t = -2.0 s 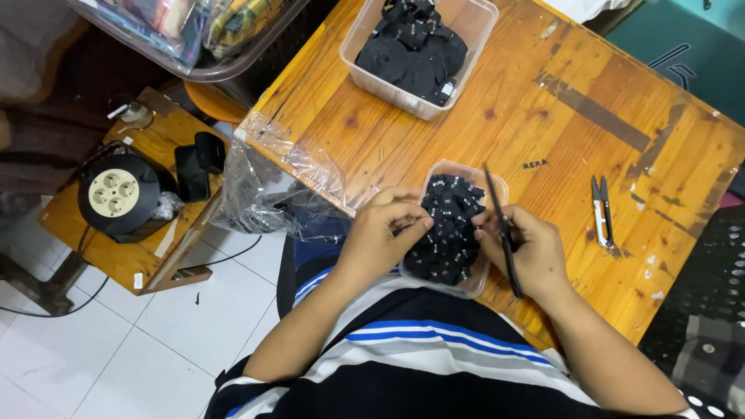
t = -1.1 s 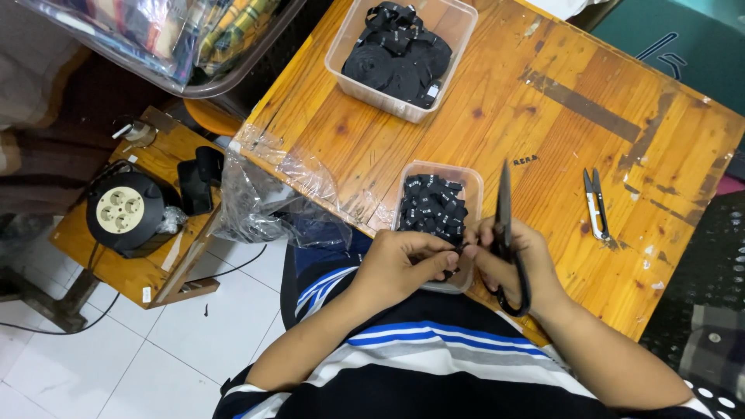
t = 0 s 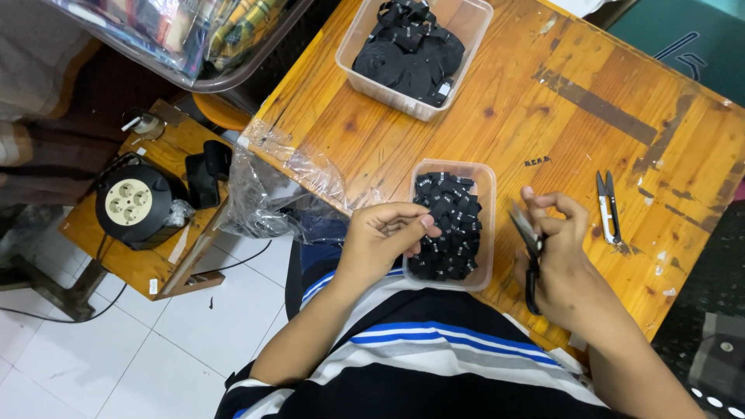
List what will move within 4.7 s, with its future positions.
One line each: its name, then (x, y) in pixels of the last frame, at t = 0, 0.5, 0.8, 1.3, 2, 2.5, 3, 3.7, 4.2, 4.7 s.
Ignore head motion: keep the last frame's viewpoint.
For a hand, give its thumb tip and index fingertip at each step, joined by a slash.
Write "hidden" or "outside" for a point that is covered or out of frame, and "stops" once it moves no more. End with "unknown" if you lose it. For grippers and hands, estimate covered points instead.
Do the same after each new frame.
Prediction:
large black scissors: (532, 256) (516, 254) (509, 268) (494, 268) (492, 266) (492, 267) (509, 252) (530, 239) (489, 273) (487, 272)
black label strip: (435, 214) (431, 204) (434, 212) (438, 218) (438, 220) (438, 221) (460, 251) (474, 249) (429, 211) (435, 220)
left hand: (428, 221)/(434, 221) (418, 214)/(423, 203) (424, 219)/(431, 213) (433, 223)/(439, 216) (434, 227)/(439, 217) (433, 228)/(439, 218) (443, 241)/(452, 237) (458, 260)/(466, 253) (420, 219)/(425, 213) (430, 228)/(433, 220)
right hand: (527, 247)/(537, 231) (490, 287)/(497, 239) (499, 280)/(483, 295) (481, 276)/(474, 291) (481, 270)/(474, 287) (479, 273)/(480, 290) (470, 264)/(481, 252) (499, 248)/(513, 241) (486, 310)/(470, 291) (472, 288)/(467, 296)

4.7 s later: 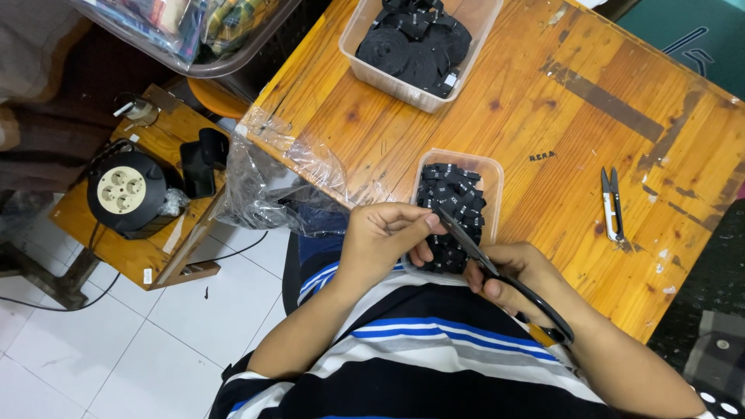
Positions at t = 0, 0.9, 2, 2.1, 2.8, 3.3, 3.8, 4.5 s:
large black scissors: (492, 269) (490, 265) (516, 251) (520, 246) (526, 256) (493, 271) stops
black label strip: (440, 214) (439, 215) (466, 253) (467, 260) (457, 236) (432, 206) (440, 218) (439, 219)
left hand: (434, 222)/(437, 214) (433, 223)/(437, 212) (442, 242)/(455, 221) (456, 258)/(467, 221) (447, 243)/(452, 235) (422, 212)/(426, 206) (440, 228)/(445, 225) (440, 227)/(445, 226)
right hand: (478, 285)/(471, 292) (472, 269)/(476, 294) (473, 266)/(485, 252) (477, 258)/(493, 252) (521, 308)/(498, 258) (483, 318)/(472, 288) (474, 298)/(470, 287) (460, 273)/(468, 290)

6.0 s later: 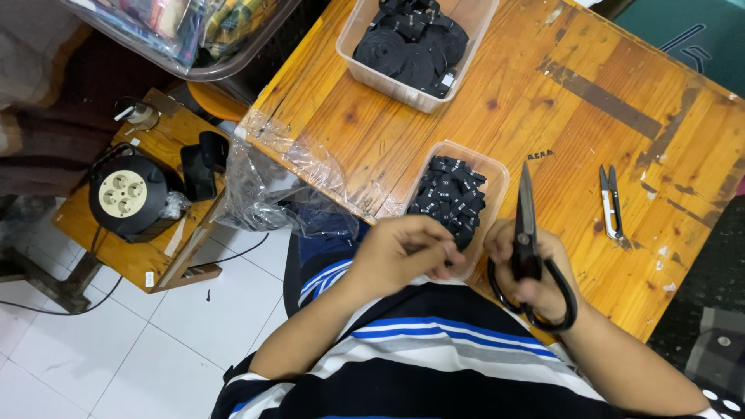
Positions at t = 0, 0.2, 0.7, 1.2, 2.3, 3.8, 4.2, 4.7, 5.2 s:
large black scissors: (526, 248) (511, 267) (489, 280) (487, 276) (484, 274) (488, 278) stops
black label strip: (460, 241) (427, 208) (432, 210) (437, 216) (436, 219) (430, 210) (434, 216) (436, 221) (437, 225)
left hand: (454, 252)/(459, 245) (420, 217)/(422, 211) (421, 218)/(424, 216) (434, 229)/(439, 227) (435, 227)/(441, 228) (426, 217)/(431, 219) (434, 226)/(438, 224) (441, 233)/(439, 223) (443, 238)/(442, 226)
right hand: (509, 286)/(504, 255) (517, 341)/(486, 278) (530, 350)/(481, 293) (522, 334)/(462, 287) (467, 287)/(467, 294) (470, 341)/(463, 290) (474, 340)/(466, 293) (465, 328)/(465, 296) (455, 318)/(463, 295)

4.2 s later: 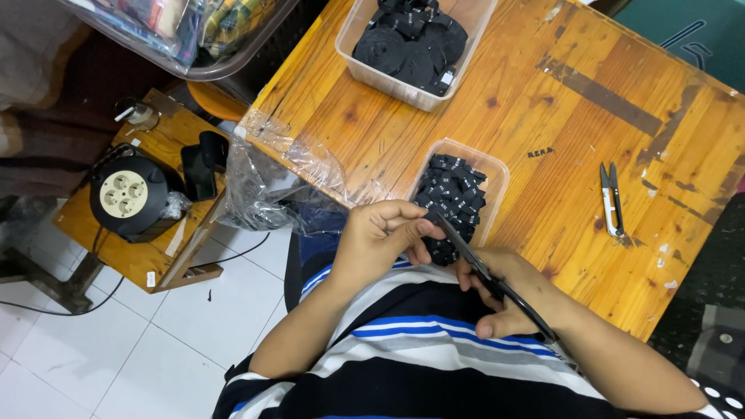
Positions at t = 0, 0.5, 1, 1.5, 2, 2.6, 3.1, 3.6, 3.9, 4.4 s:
large black scissors: (489, 277) (488, 278) (487, 279) (487, 279) (487, 279) (487, 279) (516, 251) (529, 243) (519, 246) (492, 270)
black label strip: (433, 214) (435, 219) (437, 223) (437, 225) (437, 225) (438, 225) (463, 258) (474, 248) (457, 237) (436, 209)
left hand: (434, 224)/(438, 223) (441, 231)/(439, 221) (442, 236)/(441, 225) (447, 236)/(444, 229) (447, 236)/(444, 230) (447, 236)/(445, 231) (460, 261)/(465, 226) (463, 264)/(465, 248) (447, 243)/(451, 234) (429, 217)/(431, 212)
right hand: (474, 338)/(467, 291) (465, 326)/(465, 294) (456, 316)/(463, 293) (453, 317)/(465, 294) (450, 300)/(469, 296) (450, 298)/(476, 301) (472, 256)/(467, 251) (493, 244)/(487, 242) (475, 286)/(483, 250) (469, 317)/(462, 282)

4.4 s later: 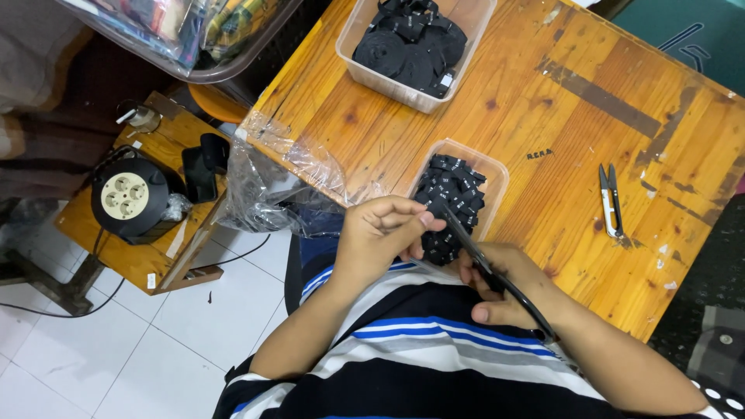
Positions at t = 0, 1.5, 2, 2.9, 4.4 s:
large black scissors: (491, 270) (487, 272) (489, 269) (522, 242) (489, 273)
black label strip: (435, 209) (440, 219) (442, 219) (471, 245) (438, 219)
left hand: (429, 217)/(431, 212) (441, 229)/(442, 224) (441, 227)/(442, 222) (454, 256)/(459, 249) (440, 229)/(441, 224)
right hand: (469, 317)/(462, 282) (451, 287)/(468, 294) (452, 282)/(466, 287) (484, 261)/(482, 246) (457, 305)/(467, 289)

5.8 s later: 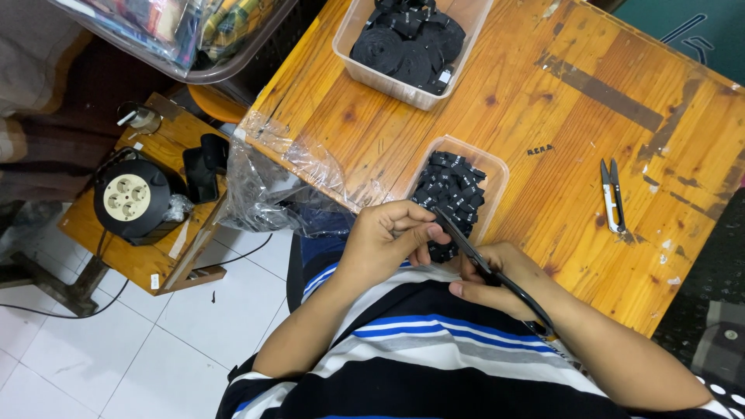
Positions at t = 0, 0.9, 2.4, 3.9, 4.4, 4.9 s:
large black scissors: (487, 269) (486, 271) (527, 235) (490, 265) stops
black label strip: (438, 216) (438, 220) (474, 241) (433, 213) stops
left hand: (441, 228)/(442, 223) (437, 226)/(441, 229) (466, 257)/(469, 253) (436, 223)/(438, 220) stops
right hand: (452, 286)/(478, 294) (450, 290)/(477, 295) (491, 236)/(485, 232) (494, 284)/(451, 276) (513, 267)/(461, 283) (501, 266)/(469, 290)

